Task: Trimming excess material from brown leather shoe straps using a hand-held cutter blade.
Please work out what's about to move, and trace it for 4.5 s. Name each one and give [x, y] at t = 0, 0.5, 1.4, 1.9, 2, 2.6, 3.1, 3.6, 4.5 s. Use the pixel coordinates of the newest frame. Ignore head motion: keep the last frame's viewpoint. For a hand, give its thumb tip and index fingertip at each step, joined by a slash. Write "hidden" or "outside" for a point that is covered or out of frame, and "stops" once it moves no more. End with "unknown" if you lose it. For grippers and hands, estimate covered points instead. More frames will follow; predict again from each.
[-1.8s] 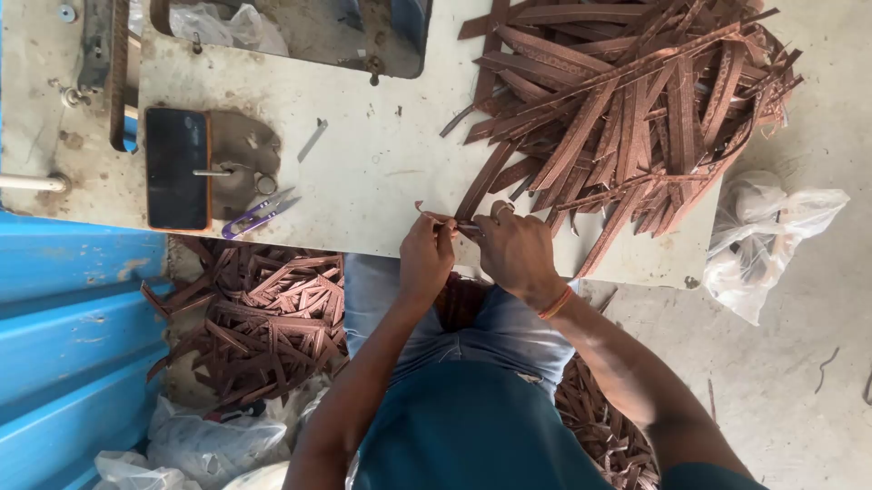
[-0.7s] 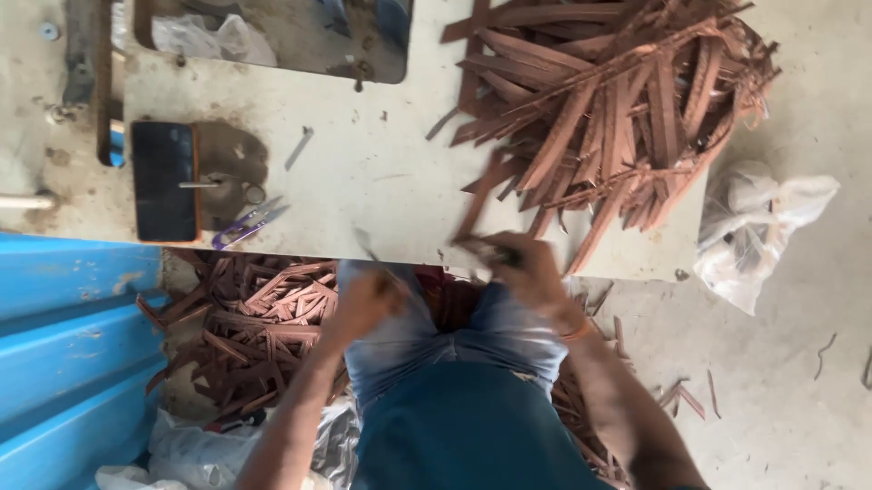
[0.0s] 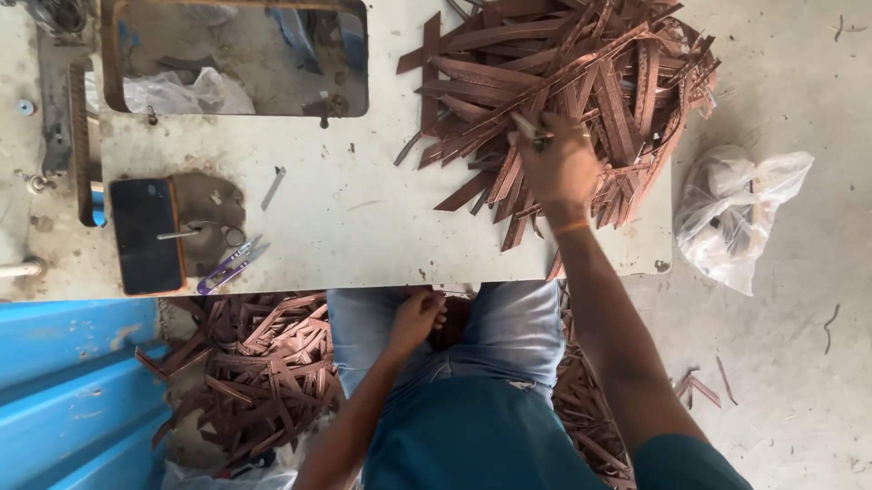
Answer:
dark-handled thread snips: [531, 132] [514, 135] [460, 230] [482, 239] [495, 232] [498, 218] [444, 238] [452, 249] [431, 249]
brown V-shaped leather strap: [518, 152] [503, 132] [414, 224] [410, 228] [385, 231] [407, 228] [415, 213] [429, 223] [420, 222]
left hand: [441, 300]/[442, 300] [433, 307]/[433, 309] [414, 245]/[397, 237] [399, 254]/[394, 240] [379, 254]/[374, 235] [402, 266]/[401, 252] [423, 248]/[414, 240] [415, 247]/[412, 244] [412, 244]/[411, 243]
right hand: [527, 129]/[546, 119] [518, 145]/[541, 115] [453, 234]/[455, 221] [465, 236]/[462, 228] [482, 229]/[477, 219] [486, 214]/[482, 207] [429, 248]/[436, 241] [448, 252]/[452, 238] [442, 251]/[438, 244]

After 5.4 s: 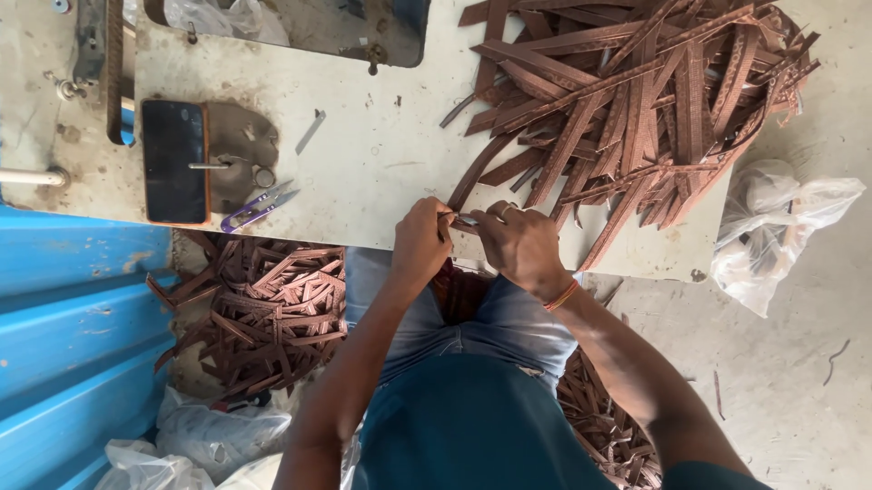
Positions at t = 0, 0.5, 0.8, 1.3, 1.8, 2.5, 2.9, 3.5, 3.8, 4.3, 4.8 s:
dark-handled thread snips: [469, 220] [472, 222] [467, 220] [470, 226] [493, 224] [481, 228] [467, 224] [466, 224] [475, 227] [486, 239] [386, 279]
brown V-shaped leather strap: [461, 193] [460, 195] [459, 196] [460, 198] [461, 201] [469, 200] [468, 200] [471, 201] [474, 200] [478, 204] [293, 339]
left hand: [450, 215]/[444, 216] [447, 220]/[444, 218] [449, 222]/[443, 218] [447, 220]/[443, 220] [441, 221]/[444, 220] [441, 217]/[442, 220] [444, 220]/[444, 220] [442, 219]/[444, 220] [444, 220]/[446, 220] [427, 223]/[430, 222] [444, 262]/[459, 259]
right hand: [483, 225]/[475, 213] [484, 225]/[480, 220] [472, 222]/[470, 211] [480, 227]/[478, 220] [491, 221]/[486, 217] [484, 236]/[487, 221] [475, 225]/[474, 221] [473, 224]/[474, 221] [474, 229]/[481, 221] [482, 240]/[496, 226] [419, 276]/[402, 257]

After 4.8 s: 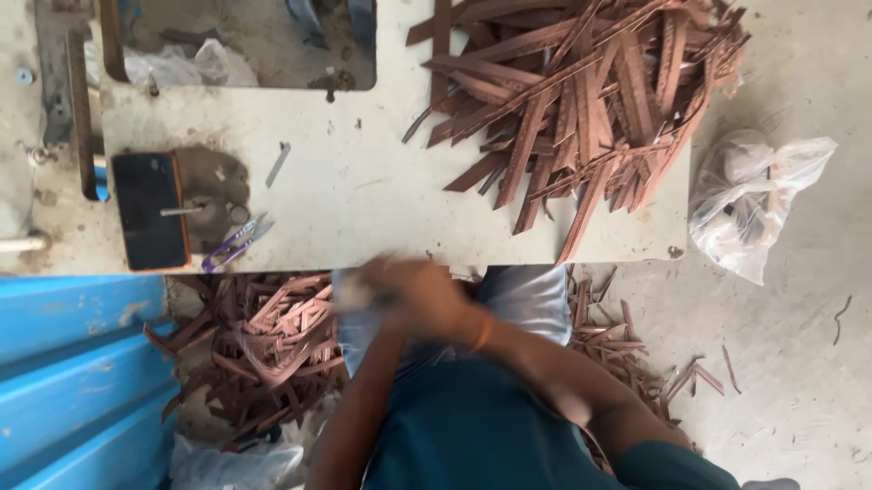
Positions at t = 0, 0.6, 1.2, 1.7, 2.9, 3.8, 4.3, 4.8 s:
dark-handled thread snips: [360, 294] [601, 108] [477, 178] [448, 221] [451, 231] [443, 228] [449, 229] [440, 227]
brown V-shaped leather strap: hidden [577, 72] [434, 231] [414, 208] [434, 202] stops
left hand: [421, 271]/[436, 267] [446, 286]/[447, 282] [421, 235]/[416, 227] [408, 231]/[396, 216] [423, 224]/[416, 222] stops
right hand: [393, 288]/[372, 271] [590, 104]/[603, 93] [482, 174]/[468, 177] [450, 224]/[450, 211] [446, 235]/[452, 220] [455, 231]/[451, 225] [457, 225]/[449, 225] [447, 228]/[444, 223]

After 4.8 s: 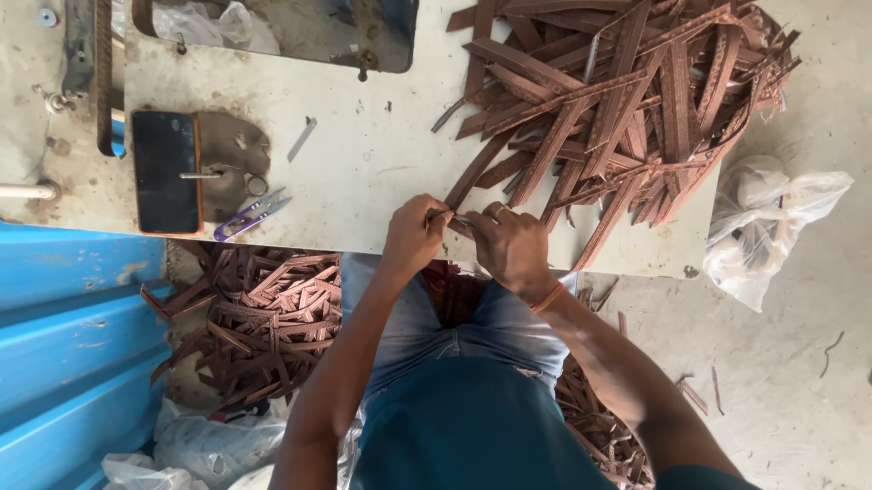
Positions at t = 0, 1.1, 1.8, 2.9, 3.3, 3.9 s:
right hand: [472, 222]/[469, 217] [476, 220]/[469, 215] [466, 229]/[485, 205] [467, 229]/[470, 221] stops

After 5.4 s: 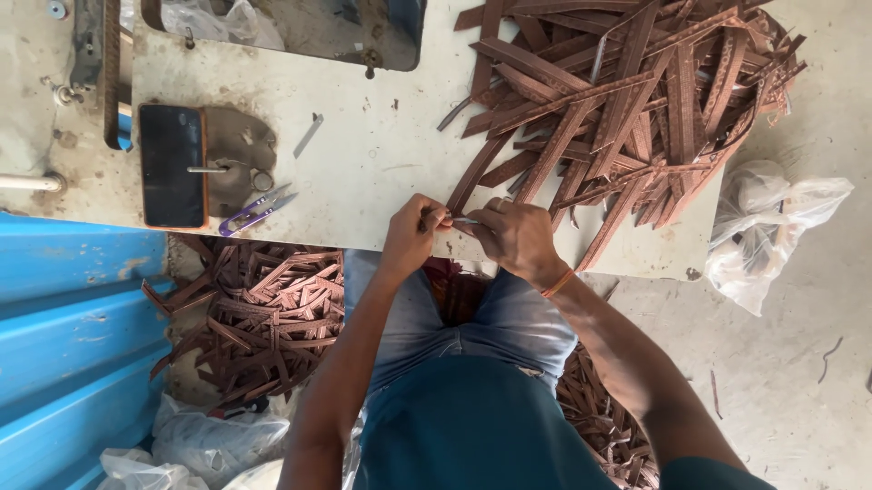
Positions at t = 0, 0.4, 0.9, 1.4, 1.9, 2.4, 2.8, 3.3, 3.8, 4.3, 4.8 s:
dark-handled thread snips: [466, 220] [467, 217] [465, 217] [461, 215] [472, 226] [485, 218] [490, 222] [462, 221] [461, 216] [470, 234] [471, 234]
left hand: [441, 207]/[441, 212] [439, 207]/[440, 212] [440, 210]/[441, 213] [439, 209]/[440, 212] [435, 209]/[434, 212] [446, 218]/[447, 199] [447, 212]/[442, 211] [445, 208]/[440, 211] [444, 209]/[440, 213] [434, 206]/[435, 207] [423, 219]/[421, 216]
right hand: [468, 223]/[473, 218] [464, 224]/[474, 213] [456, 227]/[468, 213] [456, 224]/[463, 211] [463, 232]/[478, 217] [479, 226]/[488, 208] [471, 231]/[485, 204] [462, 223]/[465, 218] [463, 221]/[463, 211] [461, 236]/[478, 216] [454, 236]/[466, 211]

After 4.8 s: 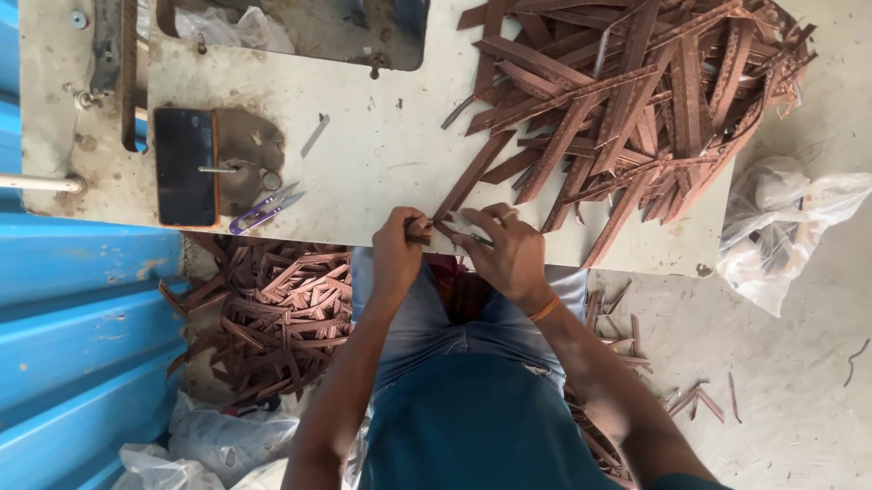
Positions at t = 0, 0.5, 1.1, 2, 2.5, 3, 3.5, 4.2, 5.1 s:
dark-handled thread snips: [473, 234] [450, 225] [473, 230] [575, 160] [550, 146] [533, 179] [487, 191] [482, 218] [465, 212]
brown V-shaped leather strap: [451, 204] [455, 201] [454, 207] [283, 316] hidden hidden hidden hidden hidden
brown V-shaped leather strap: hidden hidden hidden [587, 103] [578, 105] [471, 203] [444, 183] [451, 184] [453, 187]
left hand: [426, 220]/[424, 217] [424, 222]/[425, 218] [420, 218]/[421, 217] [463, 282]/[462, 275] [477, 276]/[475, 266] [459, 216]/[461, 216] [447, 211]/[438, 197] [442, 205]/[441, 201] [442, 204]/[441, 203]
right hand: [455, 236]/[468, 212] [449, 233]/[447, 215] [458, 236]/[472, 216] [557, 155]/[575, 149] [544, 150]/[585, 131] [532, 174]/[525, 171] [486, 193]/[490, 173] [474, 225]/[484, 206] [466, 218]/[466, 208]

